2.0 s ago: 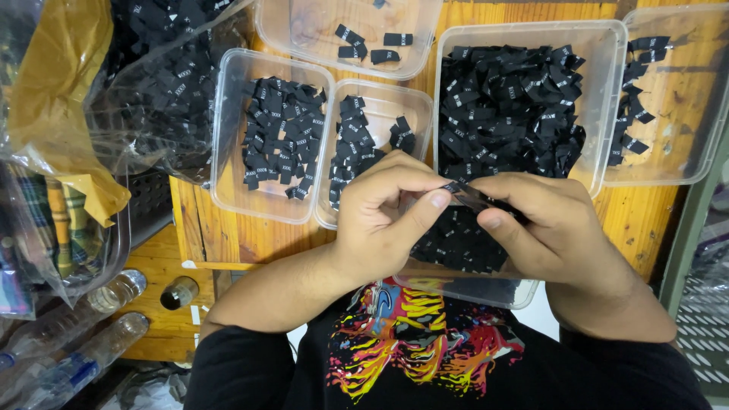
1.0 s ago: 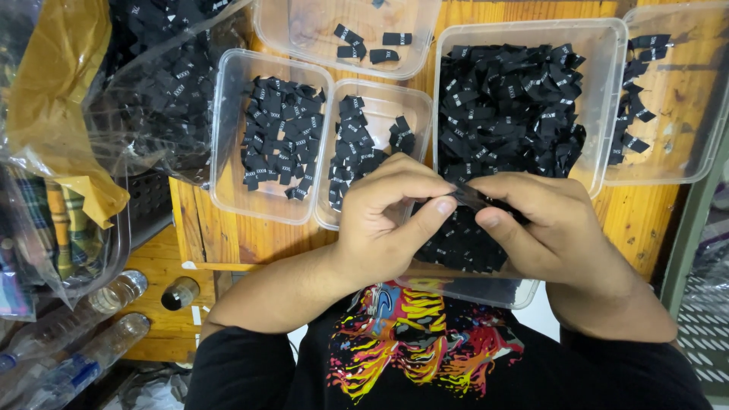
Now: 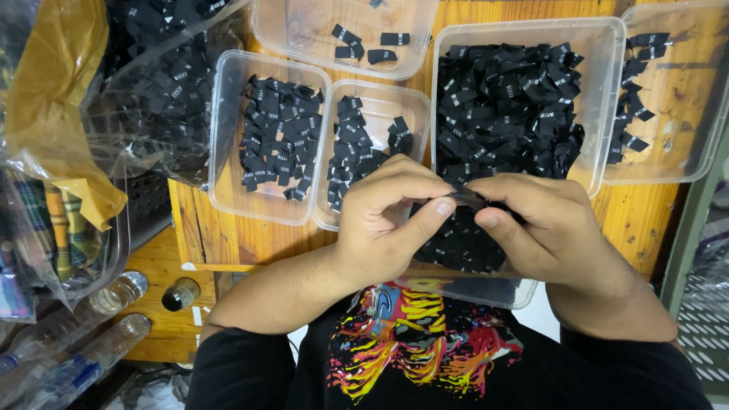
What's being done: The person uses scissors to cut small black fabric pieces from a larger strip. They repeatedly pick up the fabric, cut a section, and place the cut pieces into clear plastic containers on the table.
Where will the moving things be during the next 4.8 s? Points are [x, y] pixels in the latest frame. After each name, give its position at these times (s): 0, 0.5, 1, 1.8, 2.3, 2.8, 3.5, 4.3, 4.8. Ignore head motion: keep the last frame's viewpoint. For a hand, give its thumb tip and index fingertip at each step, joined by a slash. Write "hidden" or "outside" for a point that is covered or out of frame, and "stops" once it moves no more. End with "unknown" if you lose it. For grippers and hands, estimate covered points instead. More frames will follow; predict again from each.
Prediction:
small black thread snips: [483, 202] [484, 201] [516, 187] [571, 144] [536, 163] [522, 165] [540, 176] [549, 197] [543, 227]
small black fabric label: [458, 192] [455, 194] [445, 181] hidden hidden hidden hidden hidden hidden
small black fabric label: hidden hidden hidden hidden hidden hidden hidden [481, 182] [479, 201]
left hand: [450, 201]/[452, 197] [448, 200]/[453, 197] [434, 190]/[439, 181] [279, 129]/[268, 112] [385, 143]/[378, 120] [422, 169]/[430, 158] [445, 175]/[450, 173] [457, 188]/[467, 187] [459, 195]/[469, 200]
right hand: [482, 215]/[465, 192] [483, 213]/[464, 192] [526, 202]/[502, 204] [529, 154]/[561, 104] [513, 183]/[532, 144] [503, 176]/[517, 150] [502, 166]/[513, 158] [489, 174]/[540, 204] [479, 215]/[492, 200]

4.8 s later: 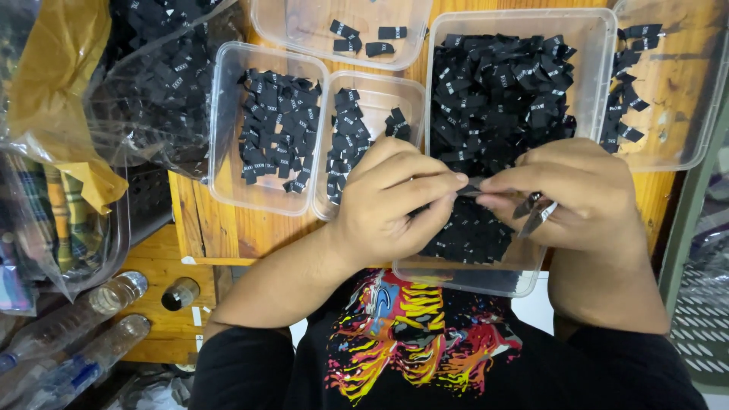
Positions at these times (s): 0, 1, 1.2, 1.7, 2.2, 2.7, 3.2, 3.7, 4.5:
small black thread snips: [536, 211] [525, 222] [527, 215] [522, 207] [520, 208] [538, 196] [561, 161] [553, 168] [502, 222]
small black fabric label: [473, 186] [471, 188] [467, 184] [458, 183] [457, 184] [409, 151] hidden hidden hidden
left hand: [453, 179]/[463, 183] [466, 195]/[464, 186] [454, 187]/[458, 179] [452, 187]/[453, 172] [453, 190]/[457, 172] [403, 152]/[408, 149] [314, 123]/[323, 124] [399, 180]/[402, 169] [449, 213]/[445, 180]
right hand: [473, 201]/[486, 186] [472, 195]/[483, 185] [472, 200]/[484, 178] [463, 192]/[479, 167] [461, 197]/[476, 175] [478, 189]/[490, 159] [511, 136]/[529, 124] [508, 145]/[522, 133] [459, 212]/[464, 195]

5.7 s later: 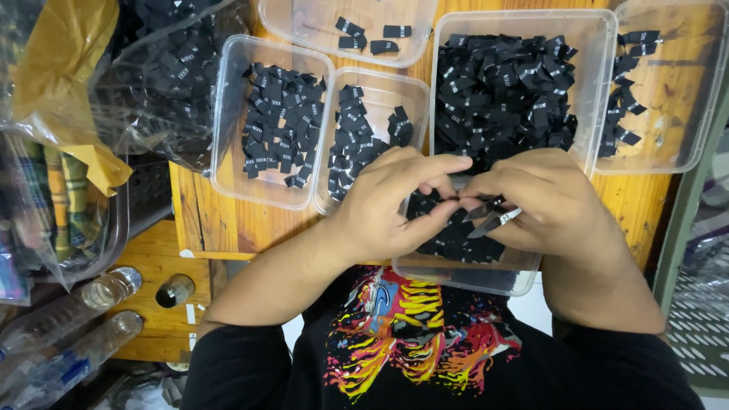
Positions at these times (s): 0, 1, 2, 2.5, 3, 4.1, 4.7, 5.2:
small black thread snips: [493, 215] [496, 208] [610, 136] [616, 124] [600, 102] [489, 124] [511, 123] [546, 143]
left hand: [456, 201]/[464, 166] [448, 193]/[456, 187] [282, 118]/[293, 126] [300, 112]/[291, 113] [365, 127]/[361, 114] [406, 163]/[406, 163] [445, 155]/[445, 149] [472, 149]/[478, 143]
right hand: [463, 221]/[467, 196] [461, 206]/[470, 190] [567, 116]/[585, 100] [595, 95]/[585, 91] [576, 97]/[587, 80] [480, 128]/[465, 87] [515, 122]/[499, 107] [495, 137]/[497, 141]

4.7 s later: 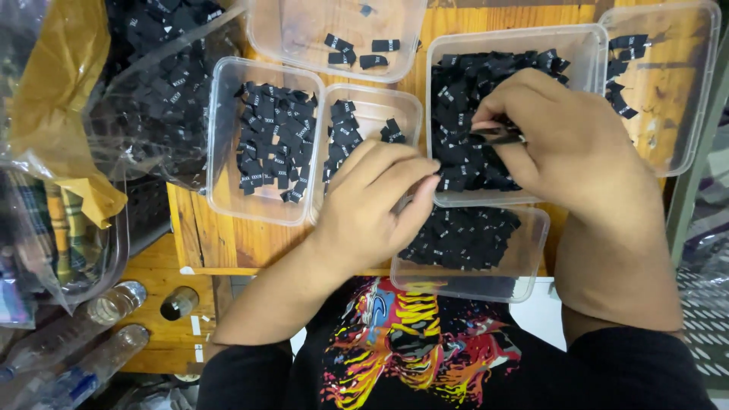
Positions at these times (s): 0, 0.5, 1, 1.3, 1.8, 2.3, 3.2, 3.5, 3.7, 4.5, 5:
small black thread snips: [501, 136] [534, 157] [559, 151] [564, 152] [505, 129] [492, 132] [504, 135] [528, 108] [465, 156] [494, 153] [499, 207]
small black fabric label: hidden hidden hidden hidden hidden hidden hidden hidden hidden [449, 127] [451, 153]
left hand: [434, 174]/[434, 168] [460, 168]/[466, 162] [451, 177]/[451, 165] [452, 182]/[451, 160] [276, 155]/[288, 151] [272, 145]/[271, 122] [373, 175]/[386, 170] [375, 177]/[387, 175] [379, 179]/[391, 177] [410, 168]/[420, 166] [447, 165]/[437, 163]
right hand: [505, 134]/[488, 120] [483, 152]/[487, 156] [480, 158]/[482, 122] [486, 159]/[488, 120] [492, 126]/[477, 99] [483, 135]/[460, 100] [504, 143]/[487, 109] [523, 107]/[514, 74] [469, 156]/[446, 124] [476, 127]/[468, 133] [459, 148]/[483, 163]

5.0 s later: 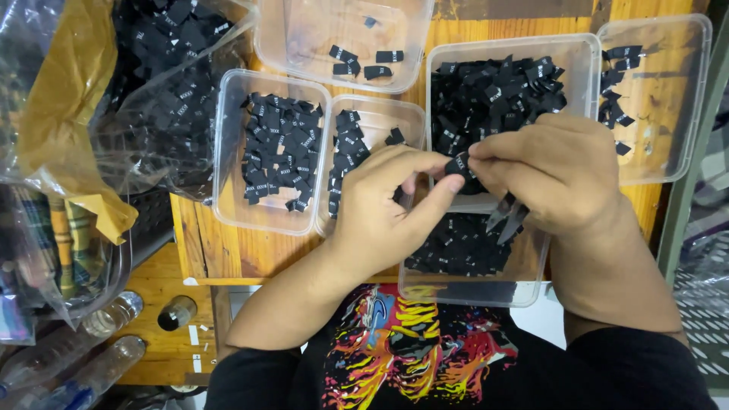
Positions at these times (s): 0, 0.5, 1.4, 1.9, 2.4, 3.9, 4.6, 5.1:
small black thread snips: [508, 216] [529, 212] [521, 176] [519, 174] [498, 158] [451, 179] [445, 184] [443, 185]
small black fabric label: [460, 164] [448, 176] [441, 183] [445, 184] [425, 182] [411, 170] [415, 177] [414, 178]
left hand: [457, 176]/[447, 174] [433, 181]/[434, 181] [434, 192]/[429, 194] [444, 199]/[437, 190] [427, 187]/[421, 186] [410, 186]/[395, 165] [413, 189]/[396, 164] [408, 190]/[406, 177]
right hand: [468, 160]/[492, 174] [454, 199]/[454, 190] [453, 183]/[449, 174] [453, 178]/[454, 178] [467, 179]/[452, 161] [458, 187]/[437, 163] [450, 190]/[435, 168] [451, 190]/[436, 169]

